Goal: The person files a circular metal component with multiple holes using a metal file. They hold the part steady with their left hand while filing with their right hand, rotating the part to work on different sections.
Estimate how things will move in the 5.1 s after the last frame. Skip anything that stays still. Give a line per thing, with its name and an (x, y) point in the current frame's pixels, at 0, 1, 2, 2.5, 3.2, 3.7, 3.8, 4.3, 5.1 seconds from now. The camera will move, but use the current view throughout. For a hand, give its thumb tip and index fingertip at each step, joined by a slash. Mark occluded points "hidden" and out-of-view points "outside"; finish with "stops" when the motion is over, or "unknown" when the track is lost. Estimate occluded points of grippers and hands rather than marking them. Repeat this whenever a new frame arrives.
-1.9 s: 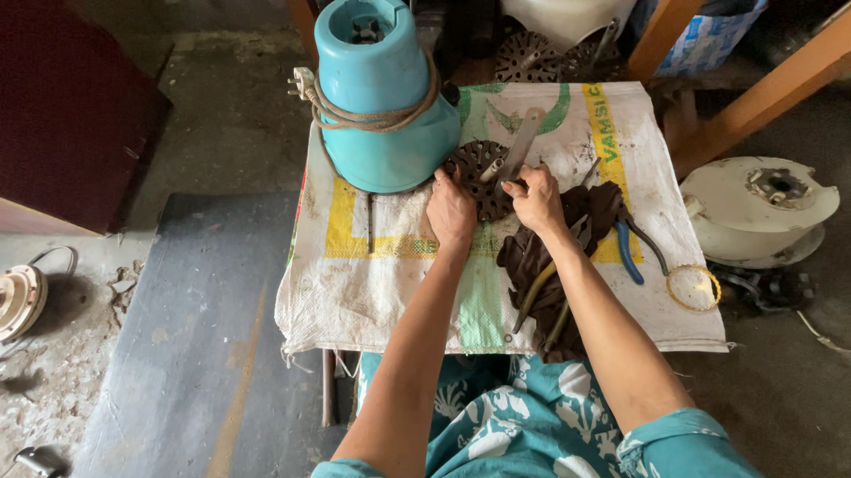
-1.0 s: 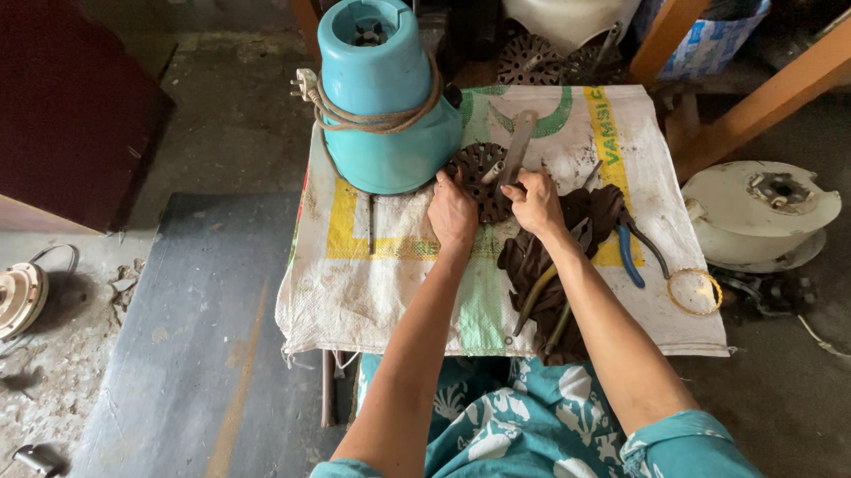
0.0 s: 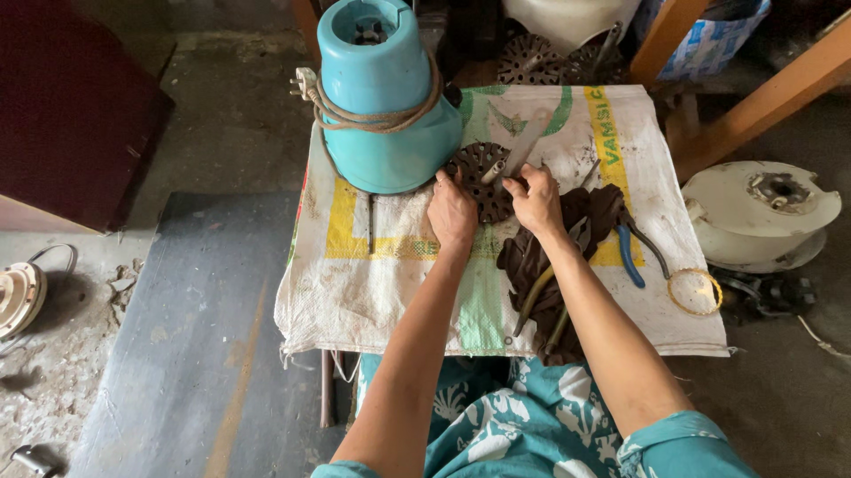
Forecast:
right hand: (506, 180)/(509, 173) (508, 178)/(511, 172) (505, 187)/(504, 179) (505, 180)/(509, 178) (506, 182)/(510, 177) (517, 181)/(519, 177) (514, 183)/(518, 177) (510, 192)/(511, 186) (508, 196)/(513, 194)

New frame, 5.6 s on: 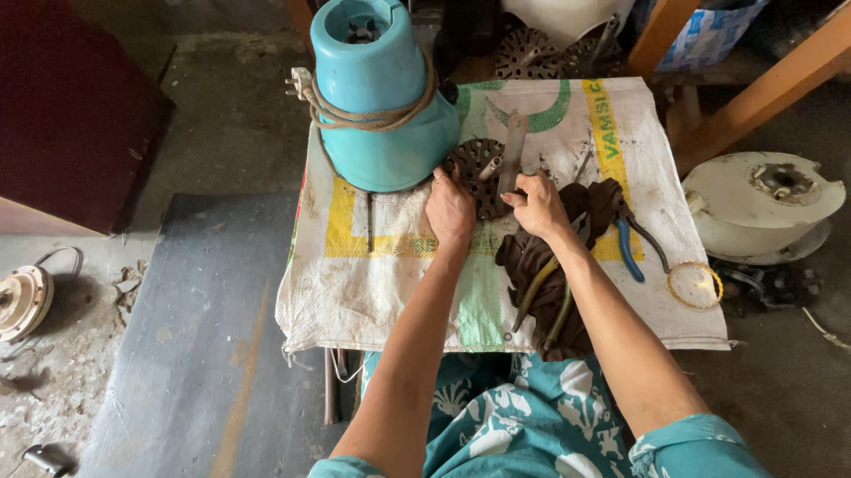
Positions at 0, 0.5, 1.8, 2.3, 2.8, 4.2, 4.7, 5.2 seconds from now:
round perforated metal stator with shaft: (480, 178) (478, 178) (500, 143) (499, 177) (501, 181) (495, 182) stops
flat metal file blade: (512, 154) (508, 154) (614, 144) (612, 147) (608, 145) (530, 146) (524, 146) (521, 143)
left hand: (454, 174)/(437, 167) (453, 172)/(438, 168) (476, 166)/(473, 145) (489, 159)/(475, 149) (483, 152)/(480, 150) (466, 167)/(457, 174) stops
right hand: (507, 197)/(508, 191) (504, 192)/(516, 192) (571, 157)/(572, 154) (569, 158)/(569, 159) (565, 157)/(567, 161) (517, 184)/(519, 174) stops

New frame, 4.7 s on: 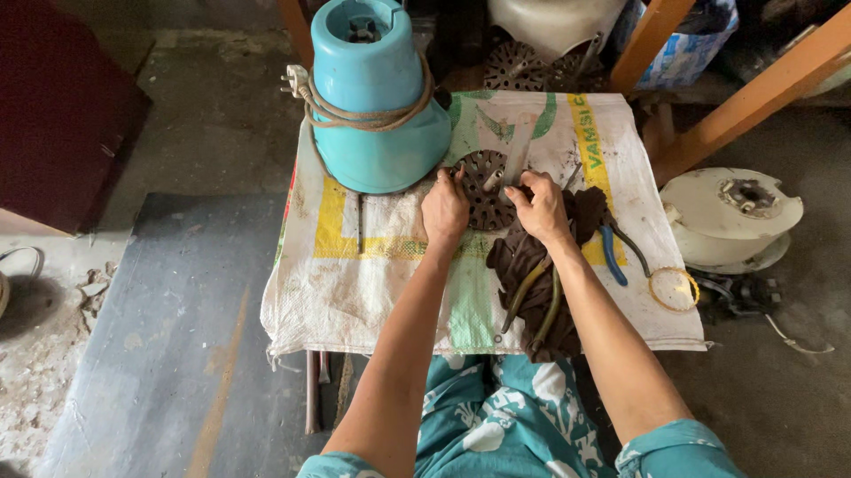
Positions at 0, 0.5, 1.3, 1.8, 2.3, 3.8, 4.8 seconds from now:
flat metal file blade: (516, 157) (514, 153) (526, 153) (522, 154) (535, 148) (550, 158) (554, 159)
left hand: (458, 175)/(448, 179) (458, 173)/(449, 175) (458, 176)/(450, 177) (458, 175)/(451, 180) (458, 175)/(449, 181) (458, 171)/(450, 180) (494, 230)/(456, 197)
right hand: (508, 189)/(514, 187) (506, 190)/(512, 187) (509, 190)/(511, 181) (508, 190)/(517, 186) (511, 186)/(509, 180) (528, 186)/(542, 198) (539, 191)/(556, 172)

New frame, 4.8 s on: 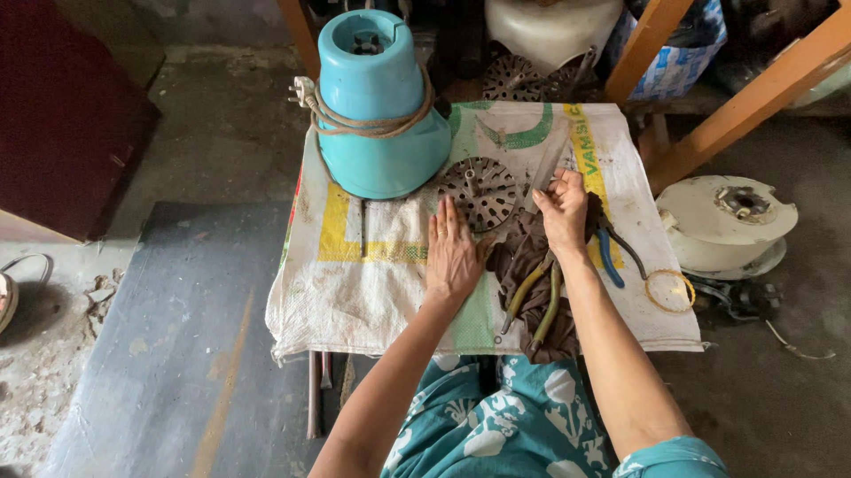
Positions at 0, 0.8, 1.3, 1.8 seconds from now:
flat metal file blade: (548, 162) (507, 226) (492, 241) (493, 241)
left hand: (491, 230)/(455, 199) (474, 246)/(478, 217) stops
right hand: (534, 193)/(550, 174) (501, 215)/(497, 208) (491, 220)/(492, 216) (496, 222)/(494, 218)

